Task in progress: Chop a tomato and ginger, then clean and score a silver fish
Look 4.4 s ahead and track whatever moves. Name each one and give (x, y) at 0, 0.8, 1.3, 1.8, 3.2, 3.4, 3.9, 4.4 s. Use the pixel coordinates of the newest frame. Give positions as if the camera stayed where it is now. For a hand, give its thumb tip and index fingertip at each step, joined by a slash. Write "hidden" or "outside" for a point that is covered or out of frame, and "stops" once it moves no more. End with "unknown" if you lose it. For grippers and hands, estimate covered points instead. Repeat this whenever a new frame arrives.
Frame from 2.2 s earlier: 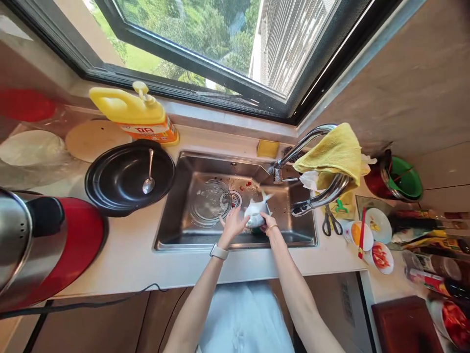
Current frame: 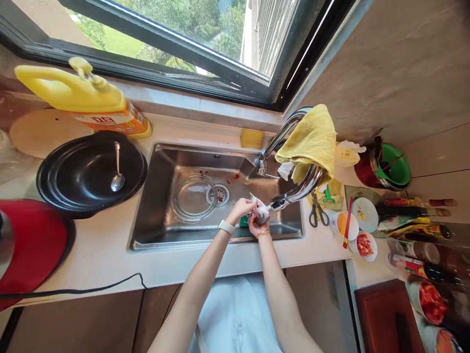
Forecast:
left hand: (258, 204)/(256, 212) (253, 200)/(251, 205) (261, 201)/(256, 210) (258, 209)/(255, 212) (261, 212)/(257, 207) (262, 215)/(258, 209) (266, 217)/(265, 211) (262, 214)/(258, 208)

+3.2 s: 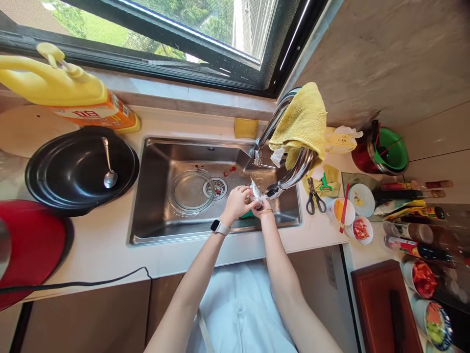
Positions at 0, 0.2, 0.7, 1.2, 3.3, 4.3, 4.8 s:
silver fish: (256, 195) (258, 194) (261, 194) (256, 192) (227, 206) (254, 226) (256, 215)
left hand: (257, 202)/(253, 198) (258, 205)/(254, 199) (263, 207)/(261, 201) (258, 204)/(254, 198) (228, 207)/(225, 208) (258, 230)/(254, 222) (258, 217)/(253, 214)
right hand: (257, 195)/(256, 193) (258, 195)/(258, 195) (261, 196)/(260, 194) (256, 191)/(254, 190) (253, 206)/(254, 207) (263, 242)/(262, 243) (310, 210)/(310, 204)

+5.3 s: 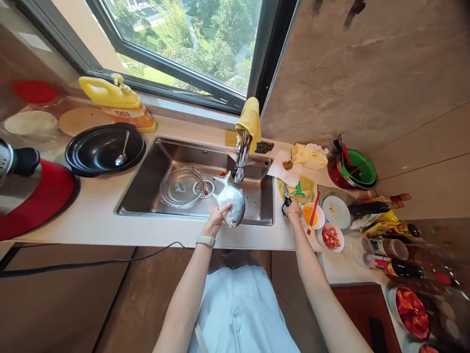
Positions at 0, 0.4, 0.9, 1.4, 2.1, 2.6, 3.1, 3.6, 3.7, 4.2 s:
silver fish: (231, 203) (226, 200) (197, 194) (190, 193) (194, 194) (195, 195) (195, 193) (194, 196) (195, 197) (196, 200)
black-handled kitchen scissors: (286, 201) (268, 215) (236, 212) (222, 204) (222, 208) (224, 207) (230, 201) (229, 198) (228, 197) (226, 194)
left hand: (232, 204)/(230, 202) (226, 201)/(224, 199) (197, 194)/(199, 191) (190, 193)/(193, 192) (194, 194)/(197, 192) (197, 195)/(199, 193) (194, 194)/(197, 191) (193, 199)/(197, 195) (194, 201)/(198, 196) (196, 203)/(199, 201)
right hand: (285, 202)/(289, 200) (266, 221)/(272, 222) (233, 221)/(235, 224) (212, 209)/(222, 212) (212, 209)/(220, 217) (215, 209)/(224, 221) (222, 207)/(228, 215) (222, 200)/(228, 210) (222, 199)/(228, 210) (220, 196)/(227, 208)

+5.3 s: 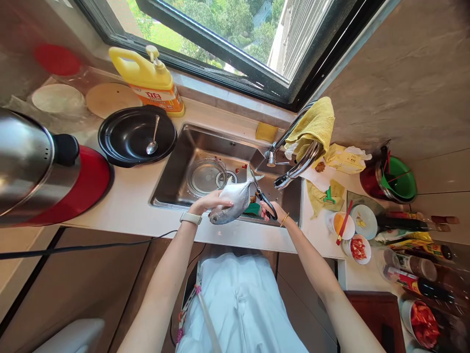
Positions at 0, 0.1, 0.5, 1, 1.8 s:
silver fish: (232, 201) (232, 201) (231, 201) (231, 202) (249, 207)
black-handled kitchen scissors: (261, 195) (261, 195) (262, 198) (264, 203) (286, 216)
left hand: (233, 205)/(233, 200) (233, 205)/(232, 201) (231, 205)/(230, 201) (230, 208)/(231, 203) (250, 211)/(246, 206)
right hand: (259, 201)/(264, 212) (259, 202)/(264, 213) (262, 206)/(265, 215) (263, 210)/(268, 217) (289, 223)/(286, 232)

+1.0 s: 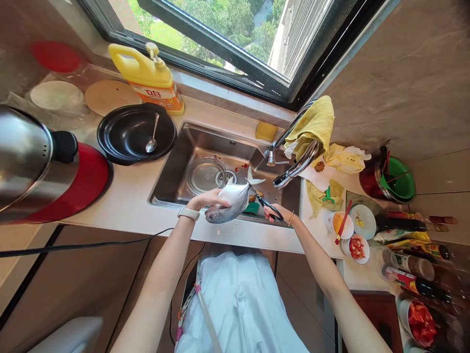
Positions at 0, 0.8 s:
silver fish: (230, 201) (248, 206)
black-handled kitchen scissors: (264, 202) (285, 215)
left hand: (230, 206)/(230, 202) (249, 210)/(246, 205)
right hand: (262, 209)/(268, 216) (288, 222)/(285, 231)

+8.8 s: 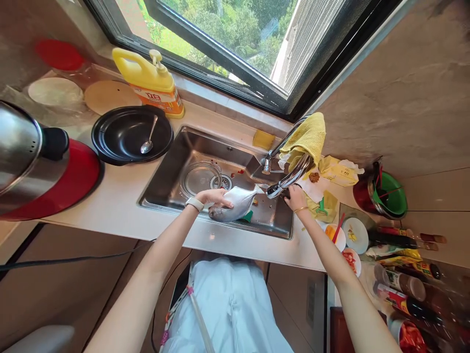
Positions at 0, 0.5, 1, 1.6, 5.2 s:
silver fish: (235, 203) (229, 202) (231, 204) (230, 204) (231, 190)
black-handled kitchen scissors: (278, 190) (269, 186) (269, 193) (269, 203) hidden
left hand: (230, 209)/(230, 205) (232, 202)/(232, 199) (233, 204)/(232, 200) (233, 204)/(231, 201) (235, 191)/(231, 188)
right hand: (286, 196)/(287, 191) (277, 186)/(279, 184) unknown

